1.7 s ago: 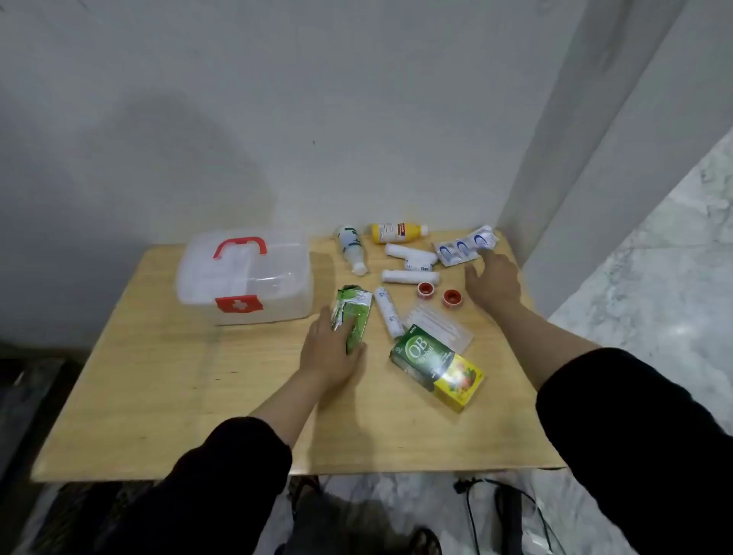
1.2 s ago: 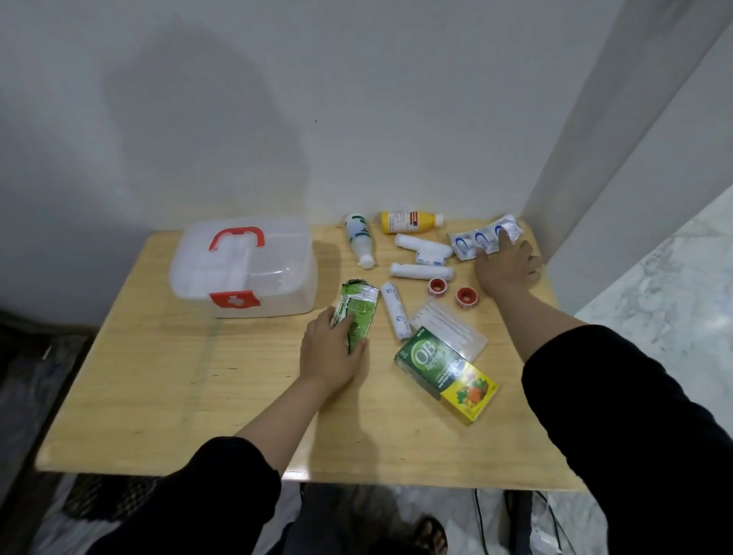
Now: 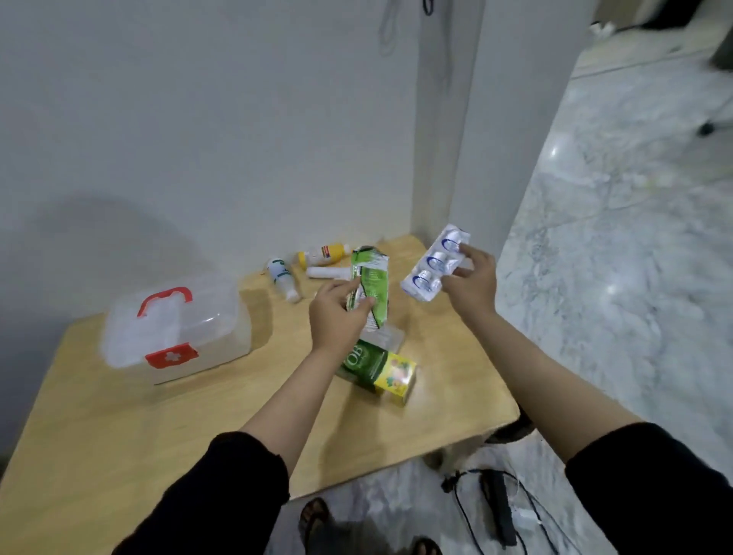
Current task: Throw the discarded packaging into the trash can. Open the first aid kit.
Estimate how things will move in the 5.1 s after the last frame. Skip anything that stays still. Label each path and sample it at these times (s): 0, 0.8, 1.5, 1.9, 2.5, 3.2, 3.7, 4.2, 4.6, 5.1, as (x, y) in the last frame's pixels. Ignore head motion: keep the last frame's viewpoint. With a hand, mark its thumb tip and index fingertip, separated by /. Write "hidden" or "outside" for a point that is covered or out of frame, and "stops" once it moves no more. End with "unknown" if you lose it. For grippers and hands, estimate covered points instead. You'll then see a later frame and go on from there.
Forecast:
green torn wrapper: (370, 286) (510, 307) (515, 360) (517, 358) hidden hidden hidden hidden hidden hidden
silver and blue blister pack: (436, 263) (554, 346) (527, 377) (534, 364) hidden hidden hidden hidden hidden hidden
translucent first aid kit with red latch and handle: (176, 330) (176, 330) (176, 330) (176, 330) (176, 330) (176, 330) (176, 330) (230, 322) stops
left hand: (373, 297)/(359, 278) (502, 313)/(507, 302) (521, 352)/(514, 339) (539, 338)/(528, 317) (386, 281)/(375, 252) (179, 330)/(164, 296) (171, 376)/(156, 321) (167, 375)/(152, 325) (152, 367)/(136, 330) (149, 347)/(133, 322)
right hand: (441, 272)/(457, 247) (553, 357)/(571, 339) (537, 380)/(547, 364) (550, 350)/(561, 339) (418, 275)/(433, 257) (194, 315)/(193, 289) (194, 335)/(181, 312) (193, 334)/(179, 311) (189, 339)/(183, 308) (187, 336)/(184, 309)

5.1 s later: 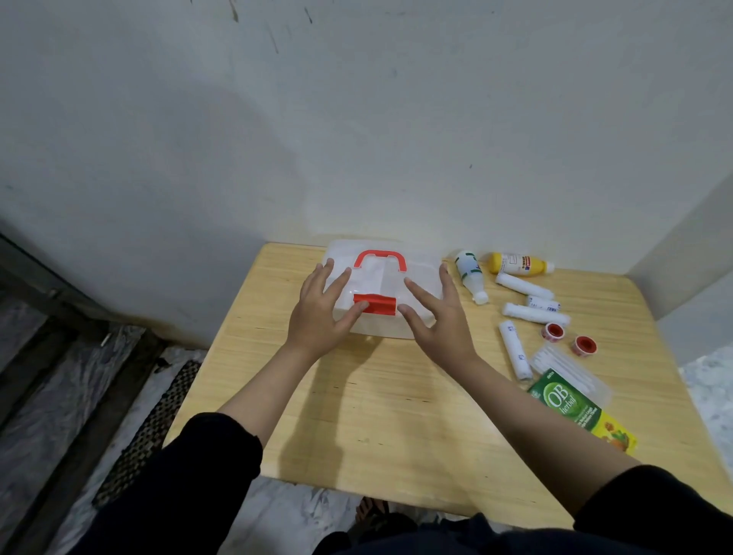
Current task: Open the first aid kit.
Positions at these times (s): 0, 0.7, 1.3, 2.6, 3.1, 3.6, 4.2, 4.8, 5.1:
translucent first aid kit with red latch and handle: (380, 287) (380, 287) (379, 287) (382, 285) (386, 280) (391, 280) (394, 277) stops
left hand: (366, 303)/(349, 271) (361, 316)/(346, 269) (354, 316)/(323, 262) (356, 315)/(326, 259) (363, 310)/(319, 256) (372, 313)/(326, 266) (376, 309)/(334, 254) (374, 307)/(326, 248) (375, 306)/(323, 237)
right hand: (400, 306)/(404, 277) (396, 325)/(387, 297) (421, 313)/(390, 293) (409, 306)/(392, 294) (423, 302)/(399, 290) (404, 294)/(419, 262) (407, 291)/(420, 261) (410, 275)/(420, 252) (412, 244)/(425, 230)

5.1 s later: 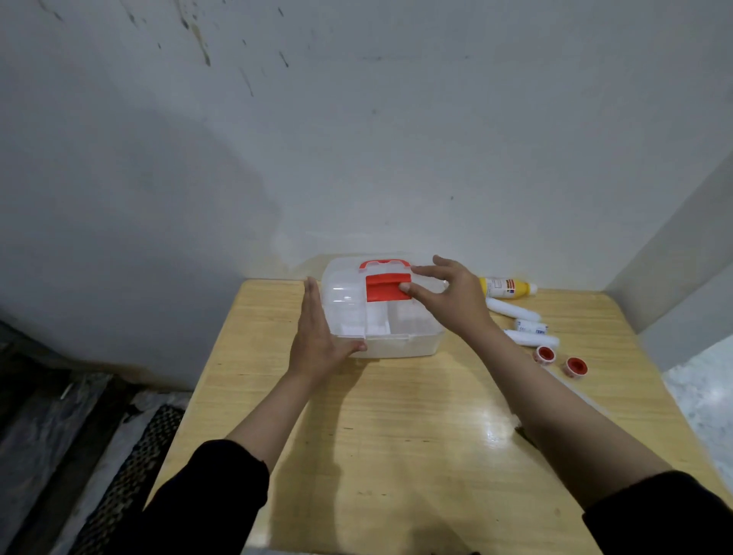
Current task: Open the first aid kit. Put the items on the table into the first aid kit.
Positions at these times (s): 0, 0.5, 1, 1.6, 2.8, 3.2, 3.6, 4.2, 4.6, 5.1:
green and yellow medicine box: (580, 455) (580, 455) (580, 455) (580, 455) (580, 455) (580, 455) (580, 455) (660, 455) (607, 391) (416, 286)
left hand: (367, 344)/(308, 277) (365, 340)/(321, 261) (367, 322)/(313, 265) (367, 326)/(318, 270) (367, 325)/(322, 269) (376, 320)/(337, 279) (380, 321)/(342, 287) (381, 326)/(344, 295) (381, 321)/(337, 284) (371, 325)/(327, 277)
right hand: (402, 281)/(413, 265) (410, 266)/(410, 257) (404, 298)/(401, 262) (412, 240)/(411, 213) (406, 240)/(425, 195) (428, 252)/(441, 205) (496, 295)/(495, 269) (558, 455)/(563, 423) (526, 403)/(539, 369) (411, 306)/(408, 279)

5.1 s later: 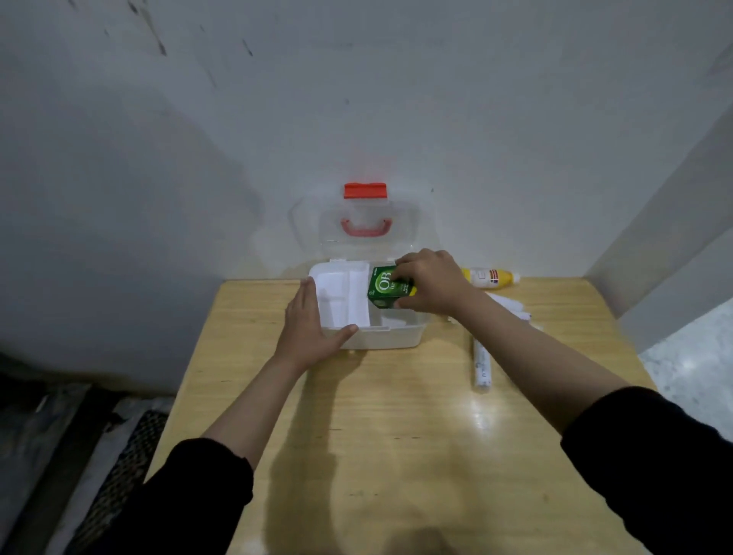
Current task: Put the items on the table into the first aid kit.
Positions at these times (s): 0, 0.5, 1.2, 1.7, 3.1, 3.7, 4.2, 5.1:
green and yellow medicine box: (397, 287) (388, 292) (382, 288) (376, 301) (378, 308) stops
clear packet of cotton swabs: hidden hidden hidden hidden (473, 299) (384, 290) (384, 294) (377, 290)
right hand: (395, 303)/(391, 275) (391, 300)/(390, 276) (390, 297)/(396, 275) (397, 303)/(379, 292) (476, 317)/(475, 299) (382, 304)/(374, 289) (393, 301)/(392, 280) (451, 302)/(448, 287)

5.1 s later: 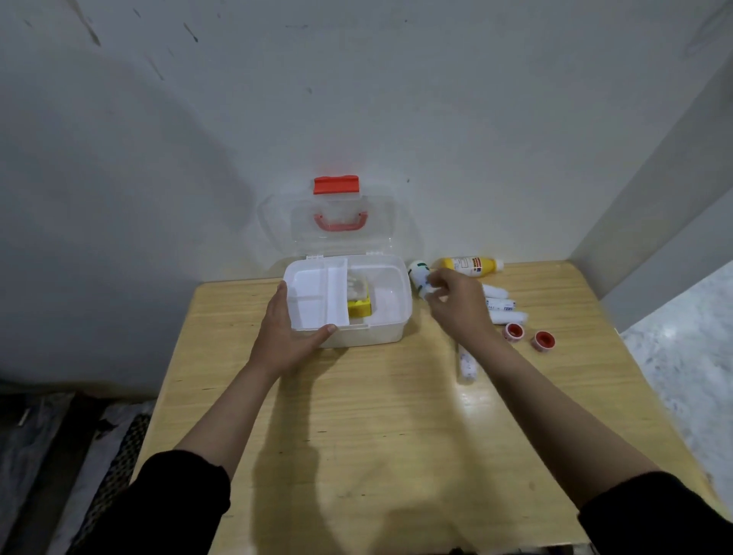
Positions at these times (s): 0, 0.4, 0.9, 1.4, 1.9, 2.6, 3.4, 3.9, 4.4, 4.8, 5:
long white wrapped bandage roll: (466, 359) (466, 359) (466, 359) (466, 347) (469, 329) (419, 304) (371, 280) stops
long white wrapped bandage roll: (505, 317) (490, 315) (481, 327) (481, 340) (480, 325) (434, 302) (386, 277) stops
long white wrapped bandage roll: (494, 292) (494, 292) (494, 292) (494, 292) (494, 292) (494, 292) (494, 292) (494, 292) (480, 287) (471, 284) (470, 280)
right hand: (432, 296)/(429, 280) (489, 324)/(489, 310) (475, 333)/(482, 325) (459, 358)/(476, 339) (466, 339)/(480, 320) (374, 275)/(380, 255) (378, 277)/(385, 249) (392, 275)/(388, 261) (434, 271)/(437, 265) (473, 289)/(469, 280) (475, 285)/(474, 278)

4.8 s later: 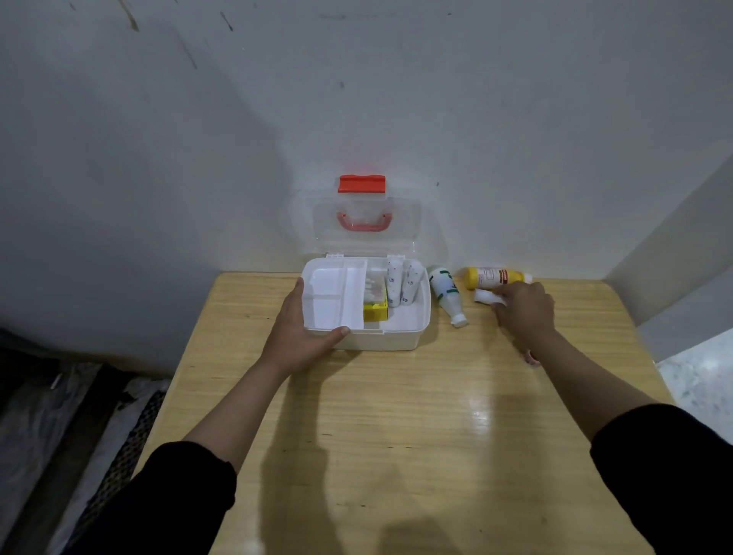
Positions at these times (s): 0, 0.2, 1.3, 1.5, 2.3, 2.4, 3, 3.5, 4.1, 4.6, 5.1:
long white wrapped bandage roll: (495, 298) (495, 294) (348, 295) (348, 301) stops
red and white tape roll: (570, 364) (570, 364) (570, 364) (570, 364) (563, 351) (547, 347) (516, 326) (335, 256) (328, 264) (329, 273) (327, 275)
red and white tape roll: (535, 355) (535, 355) (535, 355) (535, 355) (535, 355) (533, 356) (509, 331) (331, 265) (307, 285) stops
right hand: (497, 302)/(494, 293) (500, 298)/(499, 291) (346, 283)/(360, 281) (397, 281)/(404, 281) (549, 358)/(559, 343) (533, 354)/(543, 340) (495, 335)/(507, 319) (326, 270)/(331, 250) (324, 287)/(328, 261) (330, 289)/(343, 268) (424, 275)/(424, 266)

